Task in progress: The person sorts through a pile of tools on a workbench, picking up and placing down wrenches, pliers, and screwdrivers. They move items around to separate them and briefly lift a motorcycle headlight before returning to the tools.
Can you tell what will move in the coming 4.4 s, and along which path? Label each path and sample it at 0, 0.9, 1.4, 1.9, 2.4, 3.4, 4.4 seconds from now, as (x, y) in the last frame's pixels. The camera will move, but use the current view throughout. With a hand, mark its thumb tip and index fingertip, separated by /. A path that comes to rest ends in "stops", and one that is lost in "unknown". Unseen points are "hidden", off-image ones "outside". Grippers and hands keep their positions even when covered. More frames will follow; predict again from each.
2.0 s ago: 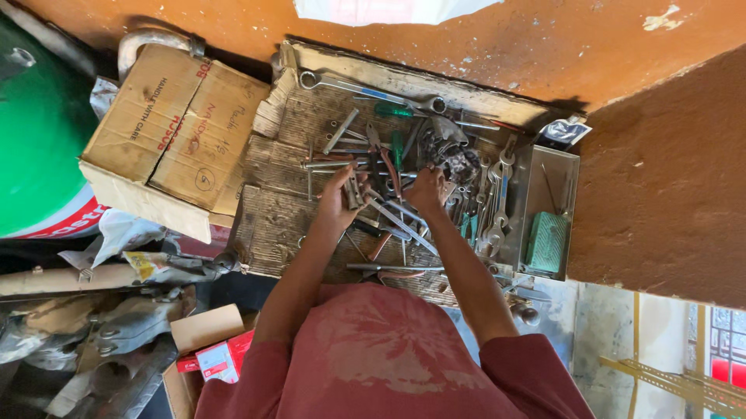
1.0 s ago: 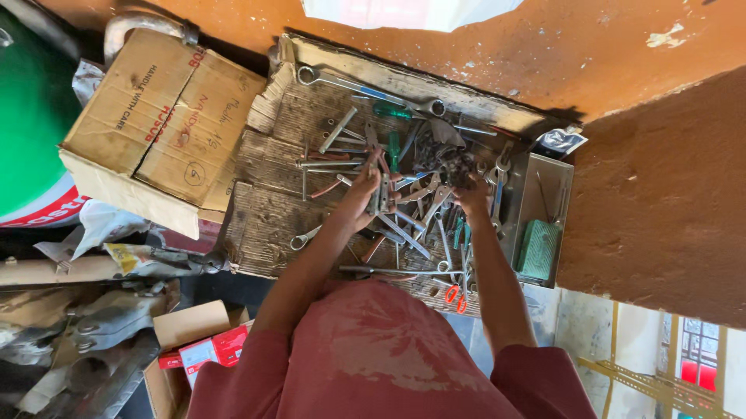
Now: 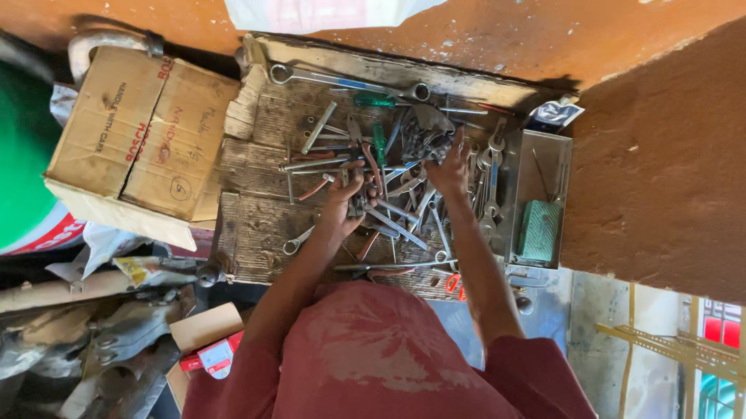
bunch of metal sockets: (356, 192) (338, 198) (362, 263) (379, 325) (427, 327) hidden hidden
dirty grey rag: (427, 133) (467, 114) stops
orange-handled scissors: (456, 283) (456, 283) (456, 283) (456, 283) (456, 283) (456, 283) (452, 299)
left hand: (358, 179)/(360, 165) (324, 187)/(330, 163) (356, 239)/(366, 236) (385, 330)/(362, 297) (335, 362)/(336, 347) (356, 322)/(356, 308) (441, 293)/(440, 290)
right hand: (422, 159)/(466, 122) (436, 186)/(436, 170) (381, 246)/(369, 237) (389, 320)/(373, 299) (437, 311)/(432, 300) (454, 279)/(452, 275) (444, 304)/(440, 298)

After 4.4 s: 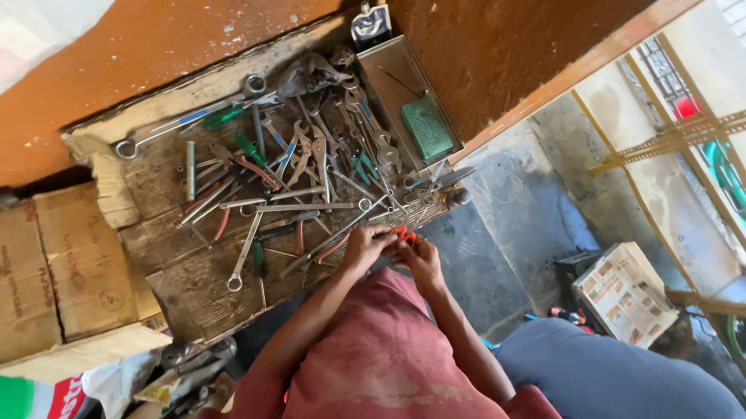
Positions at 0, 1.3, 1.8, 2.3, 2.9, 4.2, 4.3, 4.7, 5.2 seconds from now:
orange-handled scissors: (403, 233) (399, 197) hidden hidden hidden (429, 169) stops
steel T-handle wrench: (326, 241) (300, 260) (252, 202) (251, 202) (253, 202) (219, 297) (224, 301) (208, 355) (179, 338)
long shiny socket wrench: (305, 207) (305, 207) (305, 207) (305, 207) (305, 207) (264, 201) (264, 201) (281, 189) (316, 169)
left hand: (395, 235)/(395, 233) (341, 241)/(335, 237) (267, 230)/(262, 232) (270, 234)/(261, 233) (271, 230)/(264, 232) (250, 255)/(258, 252) (254, 258)/(262, 254) (230, 301)/(244, 290) (217, 286)/(240, 274)
right hand: (401, 242)/(396, 240) (395, 188)/(392, 195) (369, 179)/(368, 182) (431, 130)/(432, 122) (421, 156)/(415, 148) (296, 174)/(299, 169) (279, 173)/(281, 165) (325, 178)/(316, 169) (252, 204)/(243, 199)

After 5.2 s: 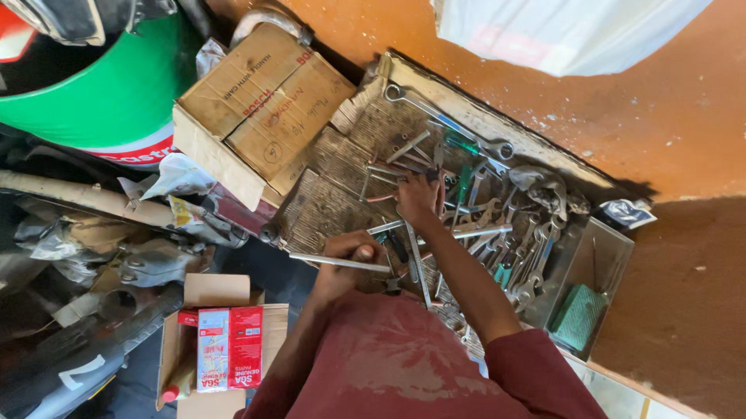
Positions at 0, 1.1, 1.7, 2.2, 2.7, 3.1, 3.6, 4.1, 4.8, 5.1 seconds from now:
steel T-handle wrench: (339, 262) (320, 231) (288, 337) (272, 360) (274, 316) (268, 295) (390, 250) (414, 243) (422, 245) (433, 238)
steel T-handle wrench: hidden (364, 188) (364, 188) (364, 188) (364, 188) (367, 185) (436, 238) (437, 244) (426, 253) (437, 240)
small steel T-handle wrench: (388, 171) (404, 170) (404, 356) (385, 310) hidden hidden hidden hidden hidden hidden
left hand: (371, 249)/(380, 253) (349, 221)/(364, 215) (337, 322)/(343, 321) (304, 352)/(307, 358) (311, 310)/(317, 313) (296, 288)/(318, 285) (423, 258)/(432, 231) (445, 266)/(448, 247) (445, 272)/(449, 263) (457, 258)/(460, 253)
right hand: (401, 202)/(400, 193) (404, 171)/(400, 161) (399, 359)/(400, 335) (380, 285)/(380, 283) (364, 270)/(358, 266) (382, 189)/(381, 181) (424, 233)/(428, 228) (416, 255)/(422, 245) (398, 261)/(398, 252) (409, 257)/(408, 246)

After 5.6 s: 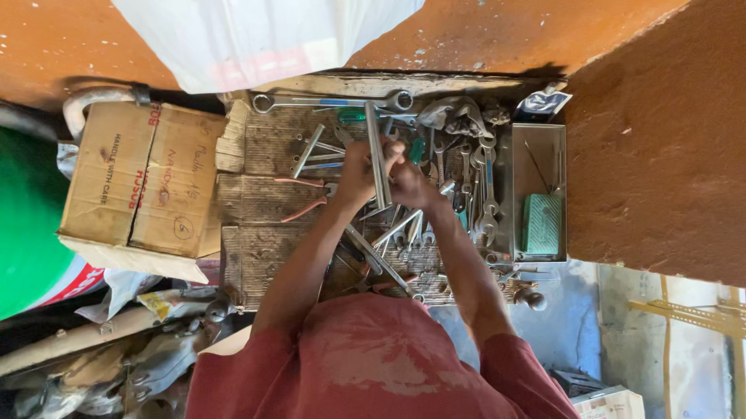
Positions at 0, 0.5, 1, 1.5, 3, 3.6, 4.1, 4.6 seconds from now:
dirty grey rag: (455, 115) (455, 115) (455, 115) (455, 115) (455, 115) (439, 132) (371, 126) hidden
steel T-handle wrench: (374, 155) (374, 153) (378, 159) (371, 158) (375, 156) (364, 161) (272, 209) (223, 238)
steel T-handle wrench: (380, 157) (381, 162) (385, 168) (378, 167) (384, 166) (377, 154) (279, 198) (230, 227)
dark T-handle wrench: hidden hidden hidden hidden (408, 135) (379, 143) (284, 175) (234, 211)
left hand: (403, 149)/(400, 161) (397, 149)/(391, 167) (400, 153)/(396, 165) (394, 149)/(388, 161) (400, 150)/(403, 127) (386, 160)/(389, 162) (308, 180)/(309, 177) (261, 201)/(265, 204)
right hand: (383, 172)/(376, 164) (438, 150)/(452, 148) (443, 159)/(453, 143) (430, 150)/(449, 140) (408, 164)/(408, 162) (421, 148)/(438, 118) (387, 148)/(382, 133) (307, 250)/(288, 230)

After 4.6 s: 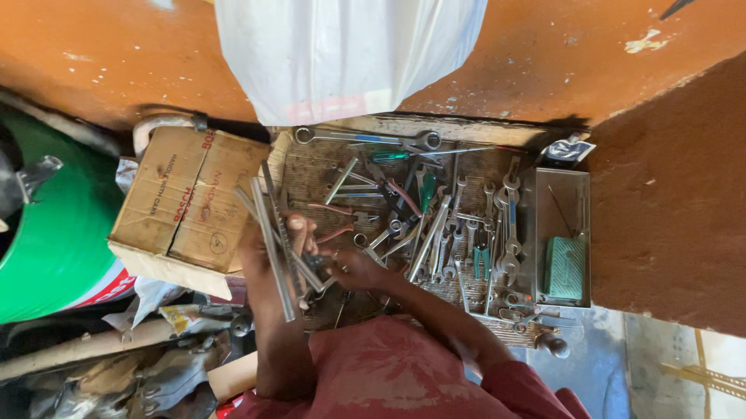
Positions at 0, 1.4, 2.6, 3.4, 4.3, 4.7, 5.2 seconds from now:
steel T-handle wrench: (273, 249) (558, 220) (570, 222) stops
steel T-handle wrench: (280, 240) (567, 225) (580, 226) stops
dark T-handle wrench: (281, 227) (564, 203) (565, 237) stops
long green-handled screwdriver: (427, 192) (427, 192) (427, 192) (427, 192) (462, 178) (470, 184) (451, 185)
steel ring spanner: (402, 286) (402, 286) (402, 286) (393, 266) (452, 262) (455, 254) (455, 254)
left hand: (302, 221)/(305, 224) (566, 236)/(563, 229) (369, 249)/(367, 236) (352, 262)/(348, 249) (435, 260)/(432, 250) (422, 267)/(412, 252) (419, 255)/(415, 254)
right hand: (331, 274)/(314, 253) (549, 268)/(563, 282) (414, 212)/(406, 192) (410, 293)/(416, 288) (445, 246)/(435, 252) (460, 236)/(468, 213) (446, 251)/(450, 240)

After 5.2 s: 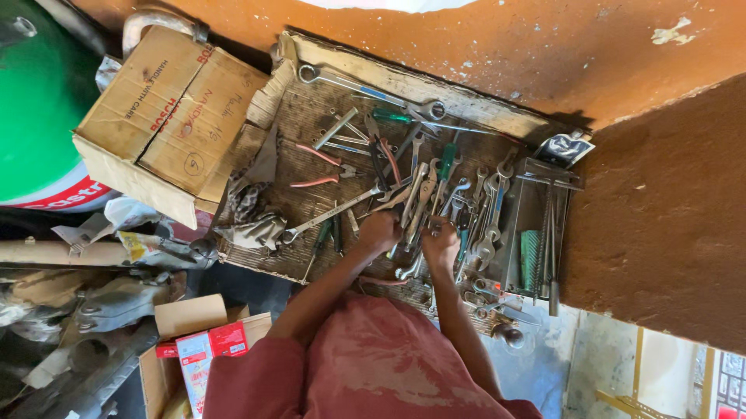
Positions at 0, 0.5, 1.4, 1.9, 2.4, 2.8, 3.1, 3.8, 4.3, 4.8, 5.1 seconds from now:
steel ring spanner: (333, 212) (334, 211) (380, 223) (356, 230) (334, 188) (325, 172) (328, 166) (284, 180) (240, 185) (187, 128) (185, 130)
steel ring spanner: (435, 230) (435, 230) (436, 228) (446, 206) (333, 194) (328, 180) (333, 172) (280, 181) (242, 190) (187, 134) (184, 120)
large ring spanner with blue band: (371, 92) (371, 92) (371, 92) (371, 92) (371, 92) (341, 87) (373, 106) (299, 176) (261, 181) (212, 130) (212, 129)
left hand: (398, 228)/(394, 225) (348, 213)/(343, 189) (392, 221)/(396, 222) (376, 221)/(374, 219) (346, 178)/(350, 188) (335, 173)/(342, 172) (335, 172)/(342, 168) (306, 183)/(323, 184) (240, 158)/(238, 162) (184, 122)/(186, 119) (194, 121)/(198, 118)
right hand: (426, 228)/(432, 219) (400, 222)/(410, 200) (431, 222)/(436, 223) (446, 216)/(445, 218) (380, 134)/(384, 133) (362, 92)/(359, 68) (376, 110)/(373, 86) (313, 215)/(301, 188) (353, 216)/(359, 195) (365, 224)/(375, 212) (361, 210)/(368, 195)

